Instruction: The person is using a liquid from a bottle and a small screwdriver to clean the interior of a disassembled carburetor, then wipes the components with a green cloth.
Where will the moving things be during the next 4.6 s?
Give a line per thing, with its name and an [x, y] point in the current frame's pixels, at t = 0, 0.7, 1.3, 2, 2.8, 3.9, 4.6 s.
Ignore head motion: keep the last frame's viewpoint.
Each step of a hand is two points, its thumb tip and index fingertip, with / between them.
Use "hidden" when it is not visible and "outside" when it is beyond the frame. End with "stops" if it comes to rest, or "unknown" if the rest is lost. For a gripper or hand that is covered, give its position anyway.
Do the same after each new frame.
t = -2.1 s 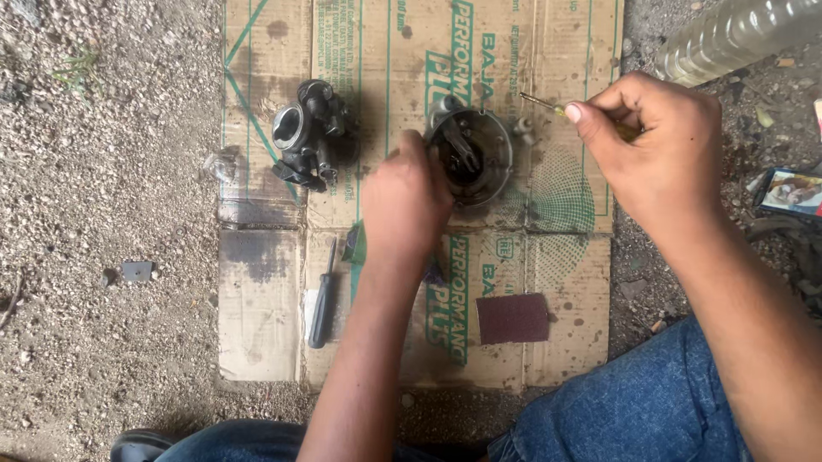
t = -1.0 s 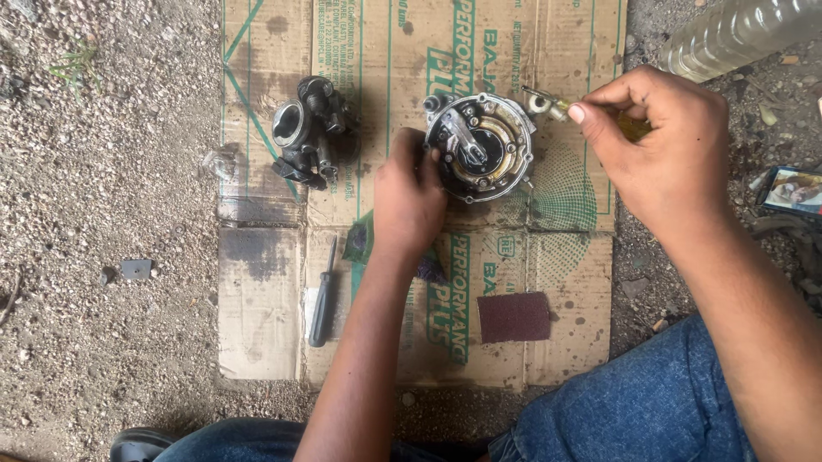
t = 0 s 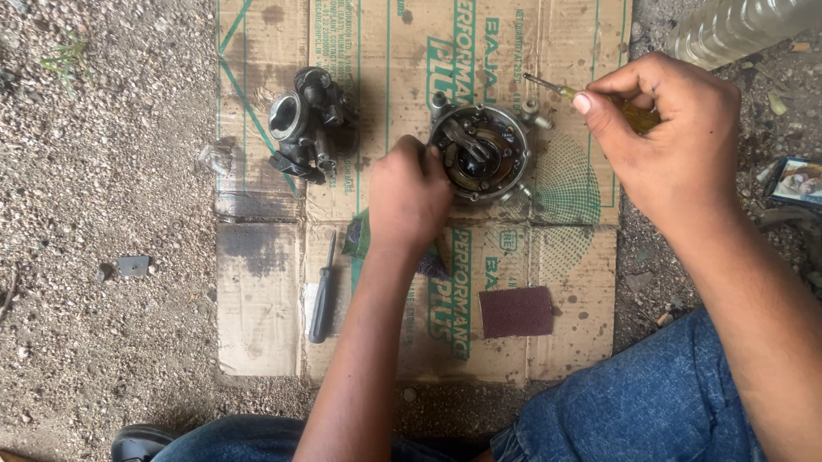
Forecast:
left hand: [433, 149]/[425, 163] [434, 157]/[435, 164] [441, 153]/[430, 159] [425, 149]/[418, 146] [425, 141]/[415, 153] [433, 140]/[417, 159] [440, 137]/[420, 146]

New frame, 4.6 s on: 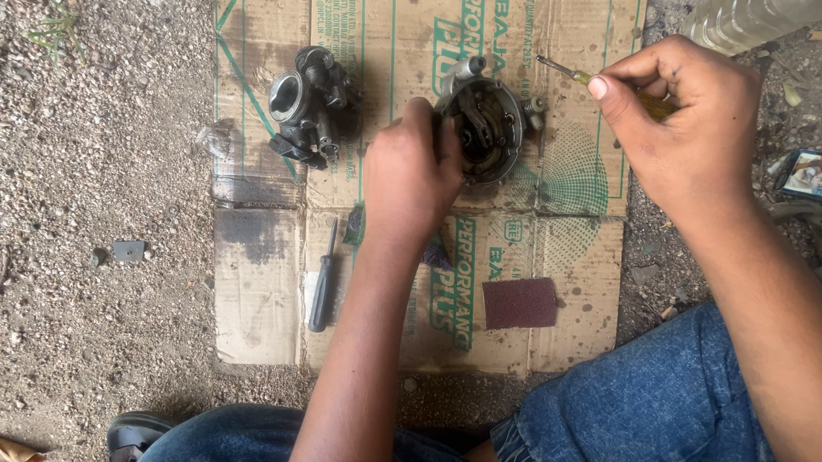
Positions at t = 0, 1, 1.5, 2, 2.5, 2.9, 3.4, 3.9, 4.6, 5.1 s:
round metal carburetor bowl: [483, 131] [485, 119] [490, 152] [489, 149] [489, 142] [481, 125] [482, 126] [482, 125] [482, 126] [536, 127]
small yellow screwdriver: [611, 90] [630, 77] [632, 75] [628, 77] [617, 86] [548, 143] [542, 160] [548, 159] [558, 208] [487, 274]
left hand: [448, 123]/[427, 132] [428, 126]/[429, 131] [438, 142]/[430, 146] [440, 136]/[433, 146] [440, 135]/[433, 152] [439, 135]/[429, 149] [438, 136]/[430, 149] [442, 136]/[431, 151] [444, 143]/[432, 136] [476, 130]/[482, 124]
right hand: [605, 77]/[615, 90] [630, 71]/[638, 80] [634, 72]/[640, 78] [626, 68]/[634, 79] [609, 75]/[618, 81] [542, 137]/[537, 131] [535, 156]/[526, 150] [543, 158]/[528, 154] [546, 187]/[533, 183] [564, 113]/[562, 107]

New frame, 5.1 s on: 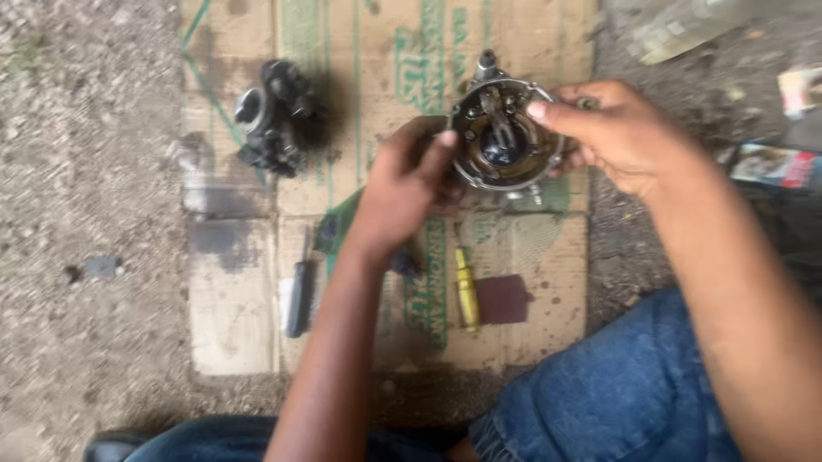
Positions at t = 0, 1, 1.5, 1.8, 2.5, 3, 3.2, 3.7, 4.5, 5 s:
round metal carburetor bowl: [506, 133] outside outside outside outside outside [814, 117] [523, 91] [472, 148] [472, 148]
green and purple cloth: [344, 234] [344, 234] [344, 234] [344, 234] [344, 234] [344, 234] [344, 234] [344, 234] [445, 131] [469, 119]
left hand: [449, 139]/[455, 133] [440, 142]/[448, 135] [432, 157]/[437, 151] [430, 144]/[430, 136] [438, 150]/[443, 139] [431, 150]/[434, 135] [431, 149]/[432, 140] [446, 144]/[442, 136] [443, 118]/[446, 173] [352, 68]/[409, 97]
right hand: [531, 119]/[532, 112] outside outside outside [814, 158]/outside [814, 165]/outside [803, 158]/outside [572, 95]/[575, 69] [491, 145]/[487, 88] [539, 123]/[490, 142]

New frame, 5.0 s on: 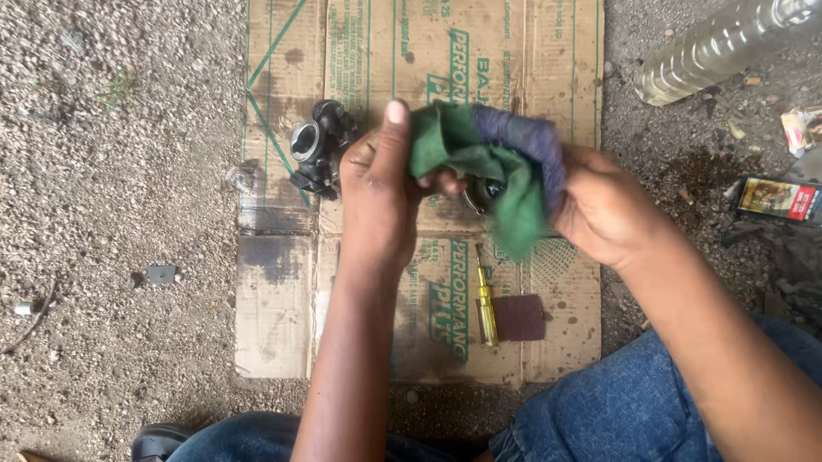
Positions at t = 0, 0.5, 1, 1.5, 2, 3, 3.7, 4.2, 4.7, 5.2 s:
round metal carburetor bowl: [492, 187] [500, 173] [505, 164] [509, 157] [507, 175] [496, 165] [495, 172] [494, 173] [499, 172] [500, 170]
green and purple cloth: [498, 160] [488, 183] [492, 152] [492, 175] [503, 169] [511, 151] [522, 153] [511, 159] stops
left hand: [394, 112]/[441, 137] [416, 109]/[441, 175] [498, 220]/[462, 161] [492, 211]/[467, 169] [509, 219]/[453, 158] [484, 208]/[451, 153] [506, 219]/[452, 152] [506, 217]/[449, 155] [504, 207]/[452, 152] [501, 204]/[451, 151]
right hand: [557, 163]/[511, 177] [554, 144]/[503, 156] [499, 199]/[508, 203] [485, 227]/[489, 228] [535, 166]/[548, 196] [487, 211]/[493, 204] [534, 196]/[552, 194] [520, 213]/[527, 207] [510, 205]/[514, 182] [502, 217]/[502, 200]

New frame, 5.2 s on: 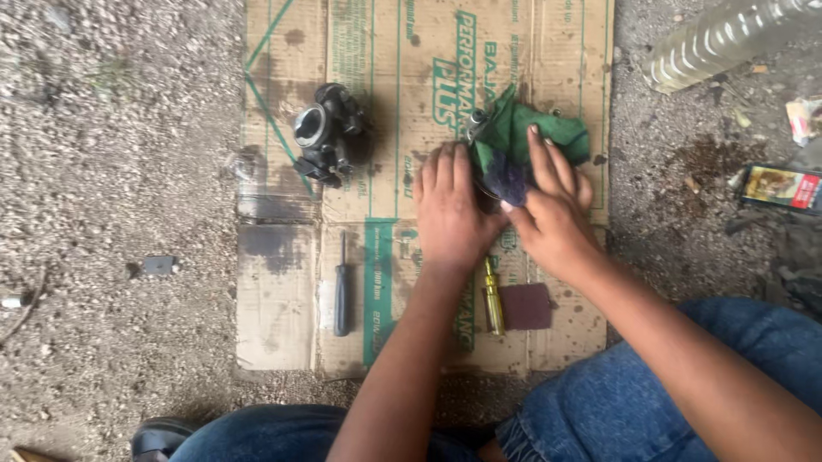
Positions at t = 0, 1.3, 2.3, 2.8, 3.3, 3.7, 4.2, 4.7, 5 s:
round metal carburetor bowl: [511, 160] [539, 149] [500, 168] [500, 168] [500, 168] [505, 167] [499, 172] [486, 157] [477, 152]
green and purple cloth: [524, 146] [556, 134] [536, 172] [539, 178] [712, 94] [541, 117] [540, 141] [526, 139] [524, 136]
left hand: [511, 195]/[459, 141] [503, 200]/[469, 151] [433, 171]/[425, 138] [501, 145]/[486, 119] [447, 150]/[439, 142] [463, 161]/[454, 149] [463, 167]/[455, 160] [469, 168]/[444, 161] [470, 169]/[441, 165]
right hand: [511, 209]/[510, 191] [525, 204]/[569, 178] [585, 135]/[536, 128] [587, 121]/[530, 128] [742, 92]/[728, 118] [541, 155]/[545, 157] [525, 171]/[534, 178] [500, 186]/[505, 182] [483, 176]/[492, 179]

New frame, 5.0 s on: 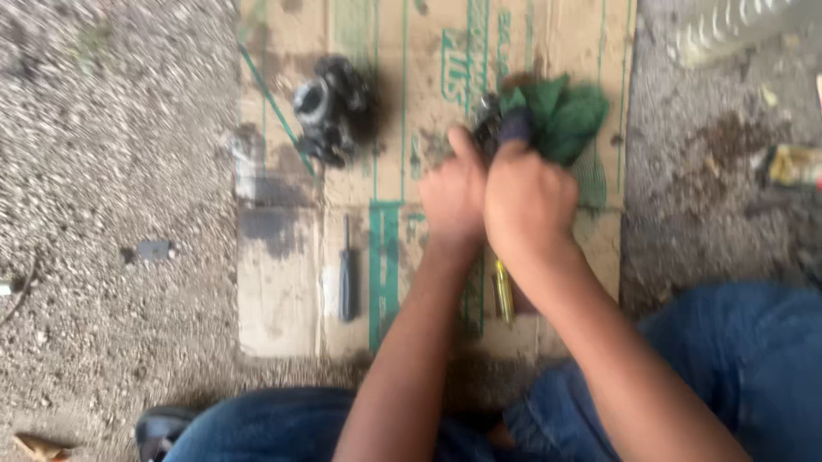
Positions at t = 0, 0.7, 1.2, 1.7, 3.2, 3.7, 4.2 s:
round metal carburetor bowl: [501, 135] [517, 157] [512, 155] [516, 143] [527, 151] stops
green and purple cloth: [550, 118] [552, 139] [545, 144] [553, 134] outside [560, 93] [569, 149]
left hand: [491, 153]/[461, 148] [479, 160]/[461, 150] [486, 159]/[471, 153] [501, 170]/[473, 161] [490, 163]/[475, 156] stops
right hand: [506, 160]/[515, 163] [554, 198]/[575, 211] [515, 179]/[523, 181] [526, 156]/[516, 152] [792, 31]/[803, 38] [563, 148]/[531, 129] [543, 203]/[550, 190]

